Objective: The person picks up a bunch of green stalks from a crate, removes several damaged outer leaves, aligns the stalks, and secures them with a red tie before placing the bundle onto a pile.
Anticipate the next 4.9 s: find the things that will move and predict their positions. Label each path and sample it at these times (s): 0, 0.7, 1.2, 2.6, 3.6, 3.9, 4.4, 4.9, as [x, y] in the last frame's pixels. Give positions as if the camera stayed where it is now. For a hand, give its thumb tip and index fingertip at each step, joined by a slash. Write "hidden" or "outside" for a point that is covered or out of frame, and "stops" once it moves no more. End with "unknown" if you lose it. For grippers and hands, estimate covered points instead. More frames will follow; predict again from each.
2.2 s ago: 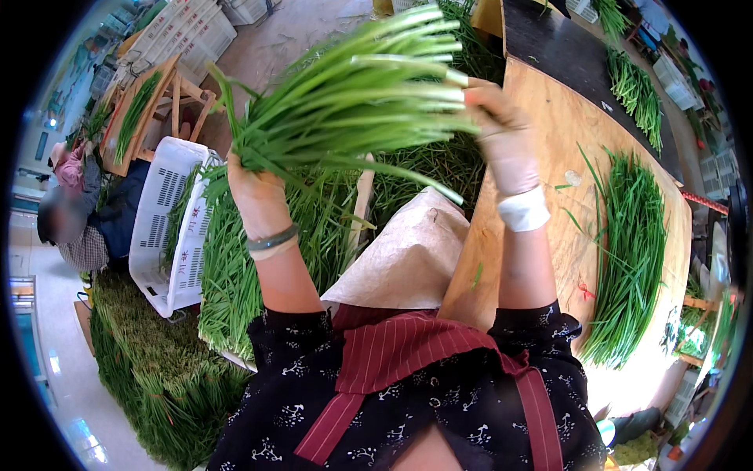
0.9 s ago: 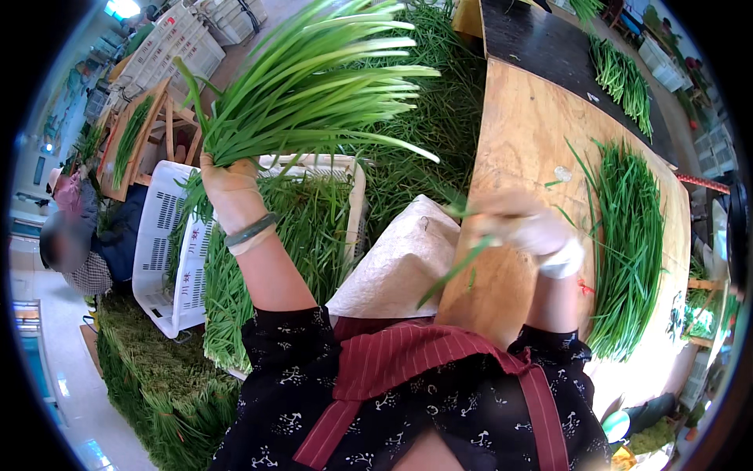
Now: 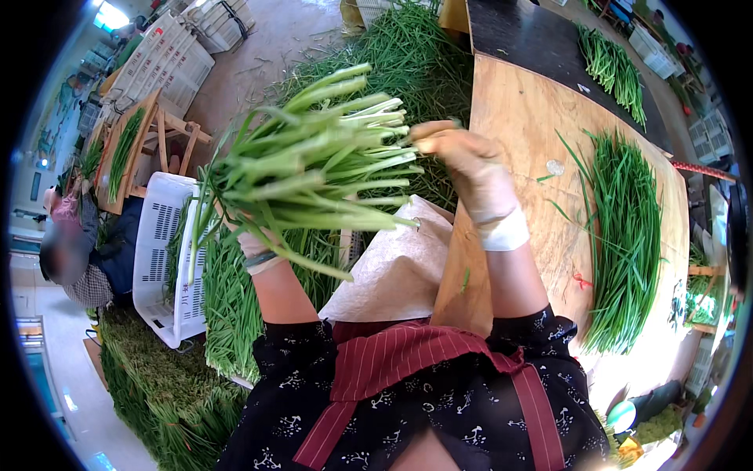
bunch of green chives: [300, 165] [275, 215] [266, 219] [271, 224] [320, 159] [465, 198] [445, 222] [436, 216]
left hand: [219, 181]/[230, 159] [210, 245]/[221, 226] [203, 259]/[213, 250] [176, 233]/[181, 231] [227, 130]/[237, 125] [408, 128]/[426, 130] [408, 159]/[416, 160] [416, 157]/[421, 158]
right hand: [444, 145]/[426, 142] [368, 285]/[364, 276] [459, 137]/[449, 115] [378, 218]/[380, 206] [514, 236]/[515, 232] [558, 244]/[558, 242] [529, 162]/[512, 146] [465, 171]/[485, 160]

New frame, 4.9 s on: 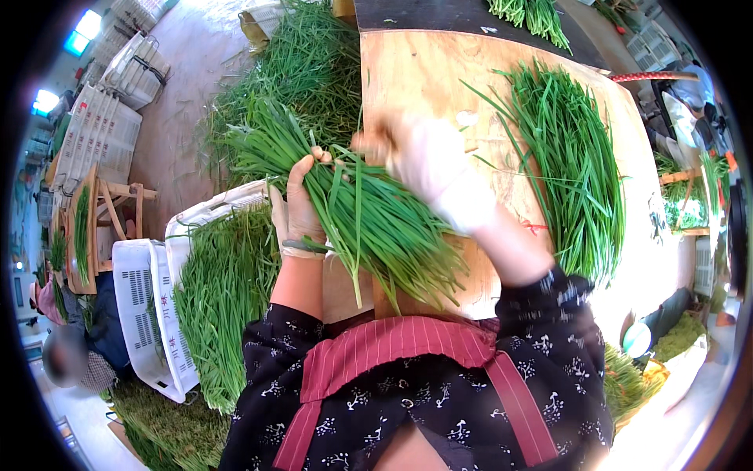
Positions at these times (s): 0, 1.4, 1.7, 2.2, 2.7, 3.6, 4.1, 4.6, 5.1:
bunch of green chives: [353, 206] [422, 179] [427, 185] [421, 174] [429, 187] [426, 186] [432, 194] [428, 193] [426, 190]
left hand: [315, 154]/[323, 153] [389, 114]/[394, 108] [331, 208]/[313, 182] [438, 242]/[436, 220] [446, 255]/[442, 226] [429, 238]/[430, 224] [431, 242]/[429, 222] [421, 244]/[420, 225] [419, 248]/[417, 226]
right hand: [360, 153]/[383, 135] [464, 246]/[494, 203] [464, 254]/[509, 211] [444, 265]/[458, 225] [439, 277]/[462, 224] [451, 252]/[449, 249] [469, 278]/[473, 272] [477, 143]/[487, 127] [465, 284]/[470, 281]

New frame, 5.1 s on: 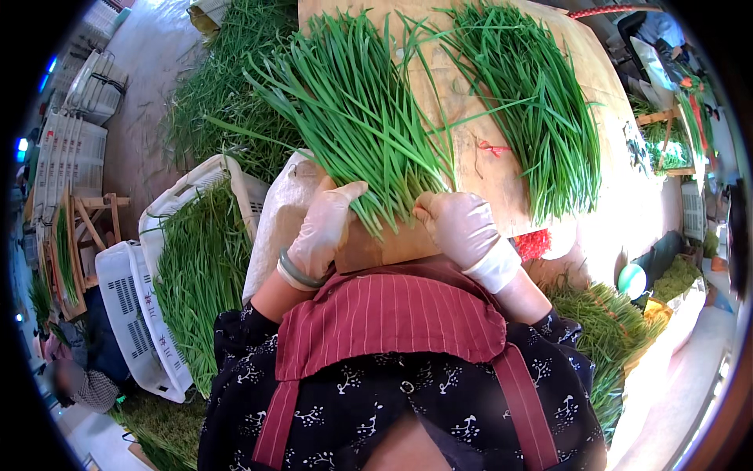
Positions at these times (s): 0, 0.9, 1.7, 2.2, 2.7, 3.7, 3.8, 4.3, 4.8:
bunch of green chives: [359, 124] [341, 111] [289, 121] [343, 113] [344, 123] [345, 134] [338, 134] [264, 99] [370, 111]
small bunch of green chives: hidden hidden hidden hidden hidden hidden hidden [432, 93] [525, 30]
left hand: [363, 183]/[360, 164] [363, 170]/[361, 151] [298, 178]/[306, 157] [366, 170]/[366, 154] [365, 182]/[364, 164] [369, 206]/[373, 183] [361, 208]/[364, 182] [273, 166]/[282, 131] [409, 179]/[407, 162]
right hand: [418, 211]/[424, 209] [361, 182]/[382, 146] [533, 87]/[544, 79] [364, 177]/[380, 136] [369, 203]/[361, 167] [372, 222]/[366, 186] [370, 222]/[366, 186] [450, 166]/[440, 157] [533, 73]/[503, 68]

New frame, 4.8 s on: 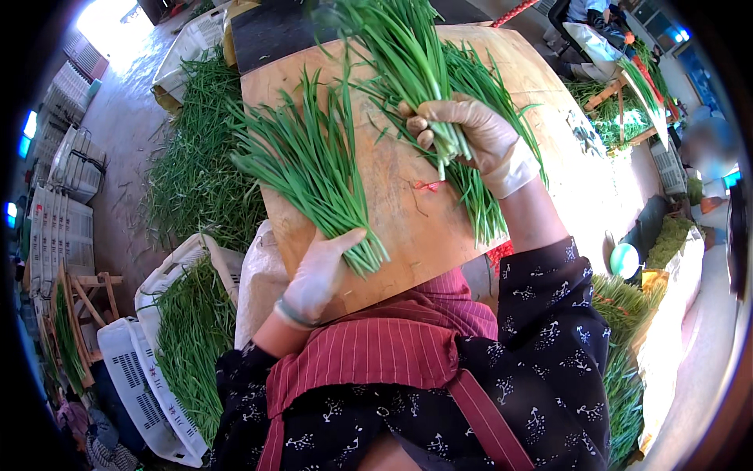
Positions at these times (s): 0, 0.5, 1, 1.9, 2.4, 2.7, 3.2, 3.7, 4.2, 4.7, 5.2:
bunch of green chives: [315, 177] [330, 144] stops
small bunch of green chives: [412, 71] [329, 142] [385, 117] [396, 127] [320, 165] [271, 182] [170, 232] [254, 148] [482, 132] hidden hidden
withered brown leaf: hidden hidden hidden [454, 110] [335, 126] [358, 79] hidden hidden hidden hidden hidden
left hand: [354, 233]/[352, 217] [337, 148]/[353, 118] [416, 173]/[389, 140] [429, 161]/[433, 150] [355, 218]/[354, 188] [294, 260]/[300, 237] [187, 293]/[197, 276] [290, 161]/[303, 156] [479, 100]/[470, 95] [456, 113]/[413, 91] [497, 186]/[453, 142]
right hand: [426, 110]/[403, 113] [378, 226]/[360, 182] [370, 207]/[392, 155] [438, 186]/[440, 151] [355, 141]/[359, 120] [380, 67]/[383, 63] [333, 10]/[333, 7] [326, 207]/[305, 156] [504, 207]/[521, 161] [496, 219]/[527, 190] [541, 161]/[571, 142]

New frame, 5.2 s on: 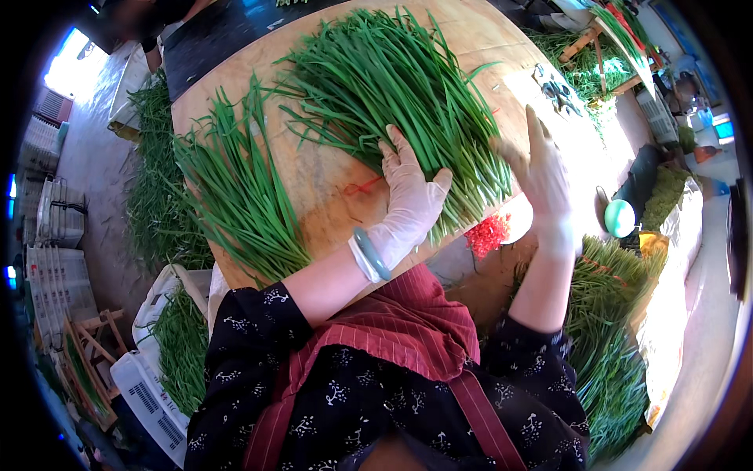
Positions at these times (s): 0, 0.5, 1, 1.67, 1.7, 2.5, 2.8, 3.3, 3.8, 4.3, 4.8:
bunch of green chives: [241, 188] [241, 188] [241, 188] [241, 188] [241, 188] [252, 192] [245, 185] [219, 189] [370, 127] [377, 118] [396, 115]
large bundle of green chives: [400, 106] [400, 106] [400, 106] [400, 106] [400, 106] [397, 109] [400, 110] [410, 103] [436, 98] [411, 114] [412, 112]
left hand: [446, 173]/[385, 129] [462, 170]/[406, 125] [447, 211]/[403, 173] [464, 202]/[423, 167] [462, 203]/[422, 168] [309, 224]/[234, 222] [293, 231]/[226, 207] [251, 230]/[203, 201] [410, 171]/[343, 132] [415, 170]/[367, 132] [431, 150]/[377, 121]
right hand: [493, 140]/[536, 108] [446, 131]/[461, 76] [406, 144]/[372, 109] [287, 259]/[283, 179] [291, 252]/[281, 168] [410, 165]/[404, 88] [397, 177]/[403, 92] [419, 148]/[414, 79] [440, 132]/[437, 70] [421, 152]/[412, 79] [465, 138]/[480, 120]

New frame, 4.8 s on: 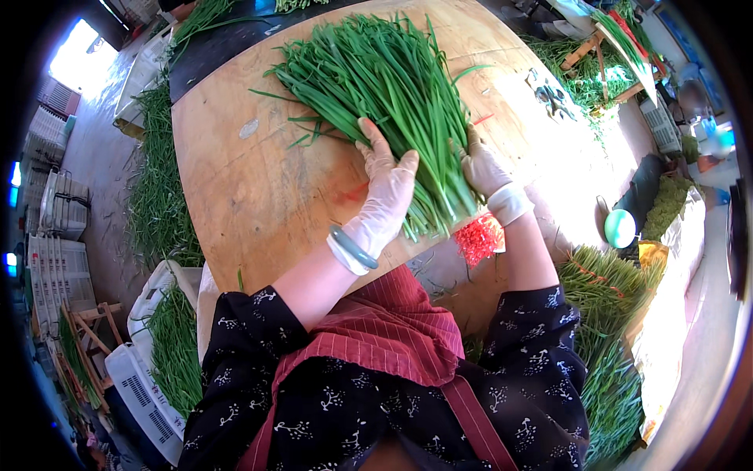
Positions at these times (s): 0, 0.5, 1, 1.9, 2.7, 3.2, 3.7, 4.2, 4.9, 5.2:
large bundle of green chives: [400, 115] [391, 111] [391, 111] [391, 111] [391, 111] [391, 111] [391, 111] [362, 135] [325, 141] [323, 137]
red tie: [355, 193] [355, 193] [356, 182] [357, 164] [357, 160] [347, 156] [345, 161] [283, 144] [268, 165] [262, 164]
left hand: [414, 152]/[361, 123] [415, 164]/[370, 128] [423, 187]/[413, 167] [363, 175]/[355, 167] [362, 164]/[360, 160] [359, 155]/[358, 156] [359, 158]/[357, 158] [295, 150]/[300, 143] [279, 167]/[279, 167] [275, 162]/[276, 163]
right hand: [453, 142]/[471, 124] [379, 126]/[357, 114] [339, 180]/[334, 182] [355, 161]/[338, 153] [487, 119]/[478, 106] [484, 123]/[479, 123] [482, 123]/[478, 125] [423, 158]/[423, 157] [301, 198]/[299, 190] [284, 186]/[284, 179]

